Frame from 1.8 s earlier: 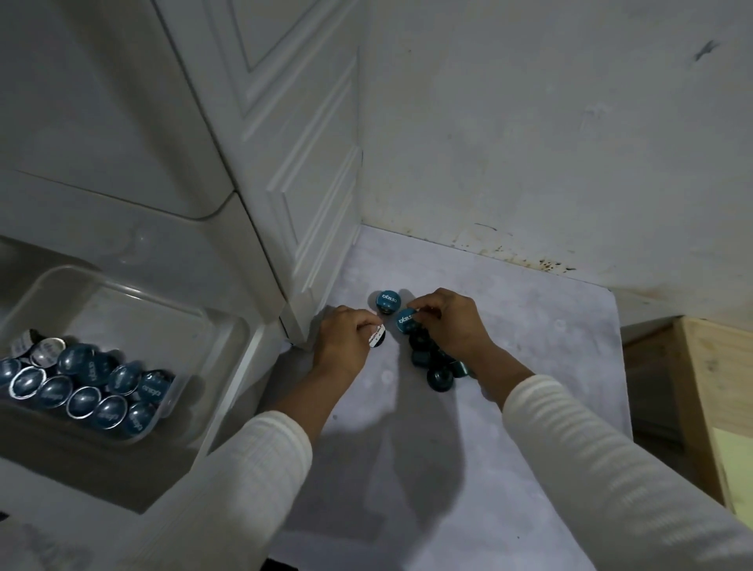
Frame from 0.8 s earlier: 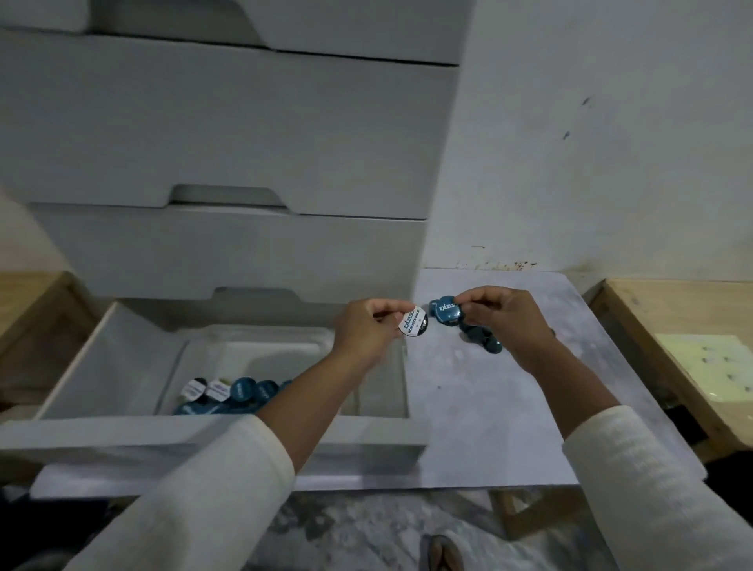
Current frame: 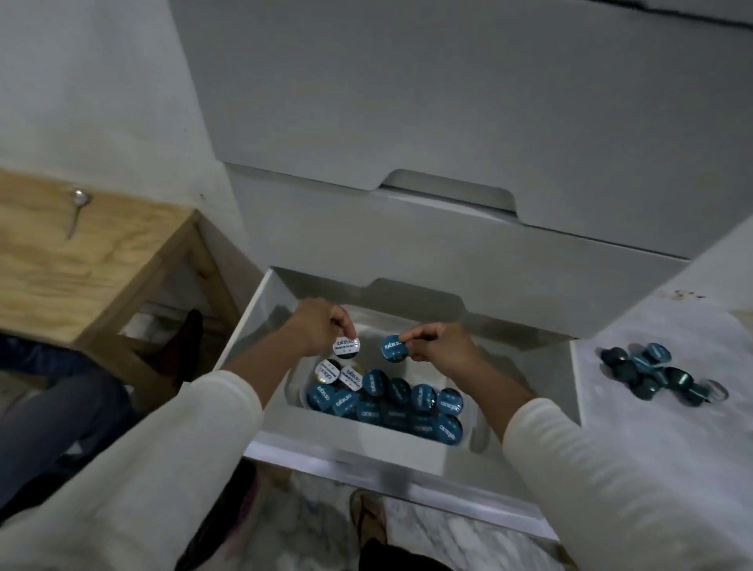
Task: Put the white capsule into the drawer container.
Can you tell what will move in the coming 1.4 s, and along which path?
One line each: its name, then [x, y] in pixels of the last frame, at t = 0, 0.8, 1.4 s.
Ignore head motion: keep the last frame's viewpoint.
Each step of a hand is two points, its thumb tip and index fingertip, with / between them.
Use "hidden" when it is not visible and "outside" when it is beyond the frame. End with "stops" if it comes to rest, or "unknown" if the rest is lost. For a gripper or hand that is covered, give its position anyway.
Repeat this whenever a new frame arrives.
blue coffee capsule: [393, 348] [361, 354] [358, 354]
right hand: [410, 343]/[401, 339] [375, 353]/[370, 347] [371, 344]/[368, 336]

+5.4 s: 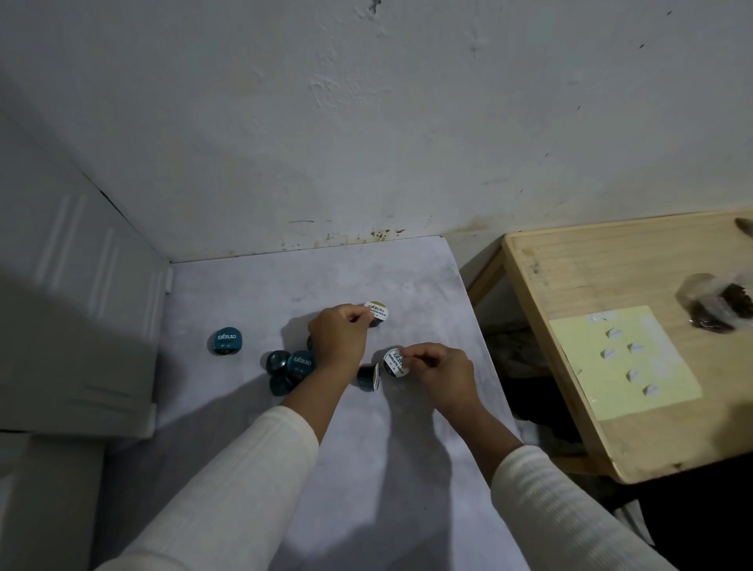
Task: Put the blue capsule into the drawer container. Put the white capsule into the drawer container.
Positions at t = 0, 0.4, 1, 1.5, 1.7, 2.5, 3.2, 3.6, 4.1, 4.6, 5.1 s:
white-lidded coffee capsule: [376, 312] [360, 313] [92, 569] outside outside outside outside outside stops
white-lidded coffee capsule: [395, 363] [388, 346] [165, 569] outside outside outside outside stops
blue coffee capsule: hidden hidden hidden hidden hidden hidden hidden hidden hidden [224, 457] [258, 416]
left hand: [368, 312]/[364, 309] [343, 311]/[348, 303] [61, 525]/[97, 519] outside outside outside outside outside outside [210, 480]/[212, 427] [280, 389]/[280, 362]
right hand: [409, 359]/[402, 353] [410, 344]/[397, 335] [235, 551]/[171, 559] outside outside outside outside outside outside [255, 490]/[266, 439] [315, 387]/[308, 365]

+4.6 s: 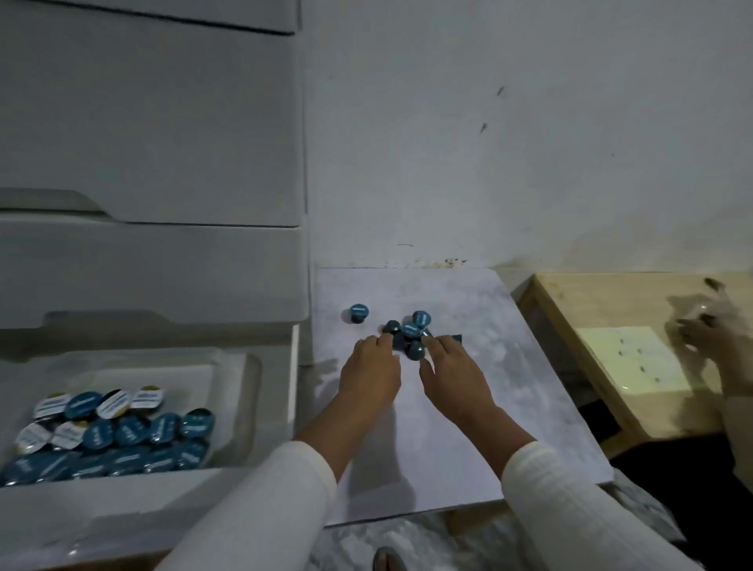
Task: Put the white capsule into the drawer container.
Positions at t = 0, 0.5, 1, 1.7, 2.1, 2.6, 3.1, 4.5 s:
blue coffee capsule: [399, 341] [401, 339] [403, 336] [401, 317] [349, 336] [151, 396] [164, 383] [174, 398]
blue coffee capsule: hidden hidden [424, 339] [426, 317] [386, 312] [223, 381] [207, 376] [201, 391]
left hand: [395, 349]/[388, 328] [409, 331]/[404, 318] [394, 334]/[397, 331] [384, 311]/[393, 306] [330, 329]/[343, 323] [132, 381]/[152, 375] [150, 371]/[167, 368] [147, 390]/[156, 371]
right hand: [423, 355]/[423, 333] [429, 333]/[420, 324] [438, 337]/[434, 340] [447, 312]/[436, 308] [407, 312]/[395, 304] [227, 372]/[214, 368] [205, 358]/[192, 361] [176, 390]/[185, 368]

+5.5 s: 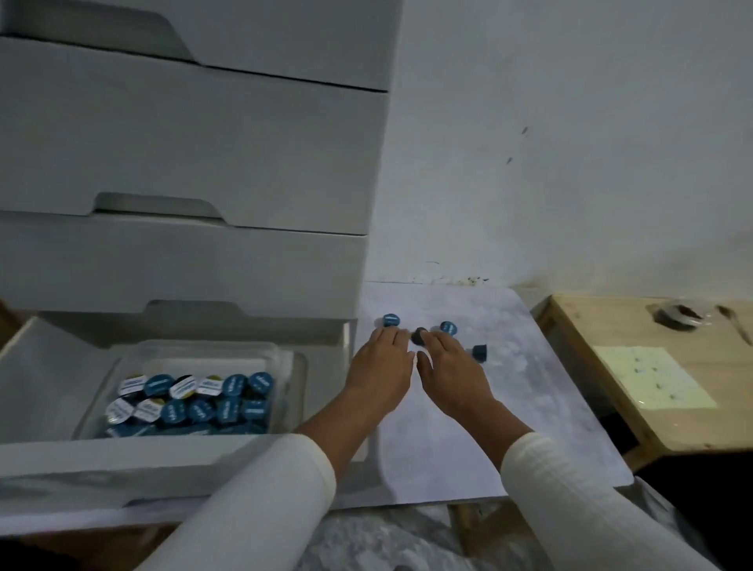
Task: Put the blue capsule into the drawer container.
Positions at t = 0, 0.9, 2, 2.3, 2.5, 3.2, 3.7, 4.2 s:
blue coffee capsule: hidden [443, 339] [415, 325] [312, 334] [223, 355] [145, 353] [164, 363] [156, 362]
white-lidded coffee capsule: [479, 352] [480, 352] [435, 306] [340, 333] [262, 367] [175, 356] [185, 361] [175, 360]
left hand: [413, 344]/[406, 315] [445, 334]/[442, 327] [401, 322]/[413, 315] [290, 339]/[298, 327] [202, 366]/[208, 352] [125, 359]/[123, 351] [139, 364]/[149, 361] [124, 357]/[135, 353]
right hand: [418, 349]/[422, 327] [486, 354]/[474, 351] [449, 307]/[439, 302] [356, 332]/[344, 324] [279, 365]/[269, 358] [189, 360]/[186, 351] [197, 364]/[190, 353] [185, 360]/[183, 353]

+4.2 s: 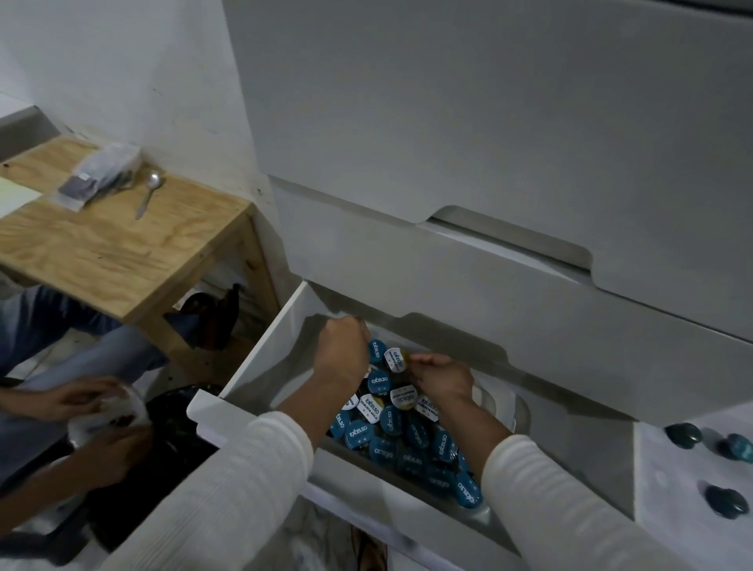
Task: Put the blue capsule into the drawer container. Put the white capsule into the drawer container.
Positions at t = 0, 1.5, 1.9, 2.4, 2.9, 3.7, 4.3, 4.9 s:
blue coffee capsule: [645, 398] [645, 398] [645, 398] [650, 399] [654, 413] [744, 492] [474, 407] [424, 364]
blue coffee capsule: [737, 447] [737, 447] [737, 447] [736, 446] [727, 447] outside [543, 453] [458, 382]
left hand: [355, 340]/[363, 338] outside/[731, 465] [716, 457]/[690, 414] [663, 404]/[648, 383] [657, 415]/[661, 408] [731, 489]/[748, 480] [456, 417]/[462, 404] [410, 366]/[416, 360]
right hand: [406, 364]/[406, 357] outside outside outside/[737, 439] outside/[740, 446] outside [568, 467]/[570, 466] [468, 390]/[471, 384]

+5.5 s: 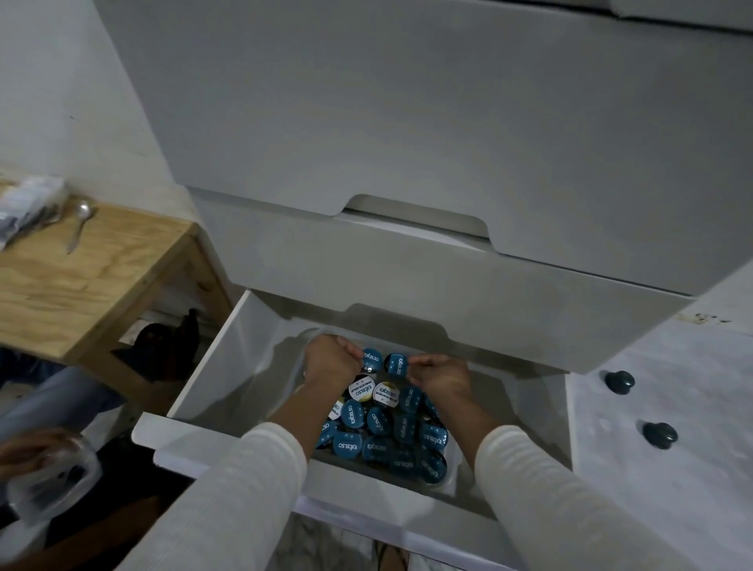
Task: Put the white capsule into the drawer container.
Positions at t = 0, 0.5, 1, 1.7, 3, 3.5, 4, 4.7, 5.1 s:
white-lidded coffee capsule: [619, 381] [619, 381] [619, 381] [619, 381] [622, 380] [616, 392] [628, 397] [668, 401] [667, 431]
white-lidded coffee capsule: [660, 434] [660, 434] [660, 434] [660, 434] [660, 405] [673, 420] [688, 429] [703, 425] [740, 446]
left hand: [358, 362]/[363, 359] [347, 350]/[351, 357] [393, 386]/[383, 359] [666, 461]/[655, 424] [624, 374]/[622, 361] [607, 384]/[612, 376] [639, 393]/[633, 397] [654, 395]/[659, 392] [645, 424]/[655, 416]
right hand: [407, 372]/[406, 363] [413, 370]/[408, 369] [439, 405]/[449, 365] [729, 495]/[727, 465] [661, 405]/[655, 386] [681, 419]/[663, 407] [692, 434]/[693, 431] [725, 436]/[719, 426] outside

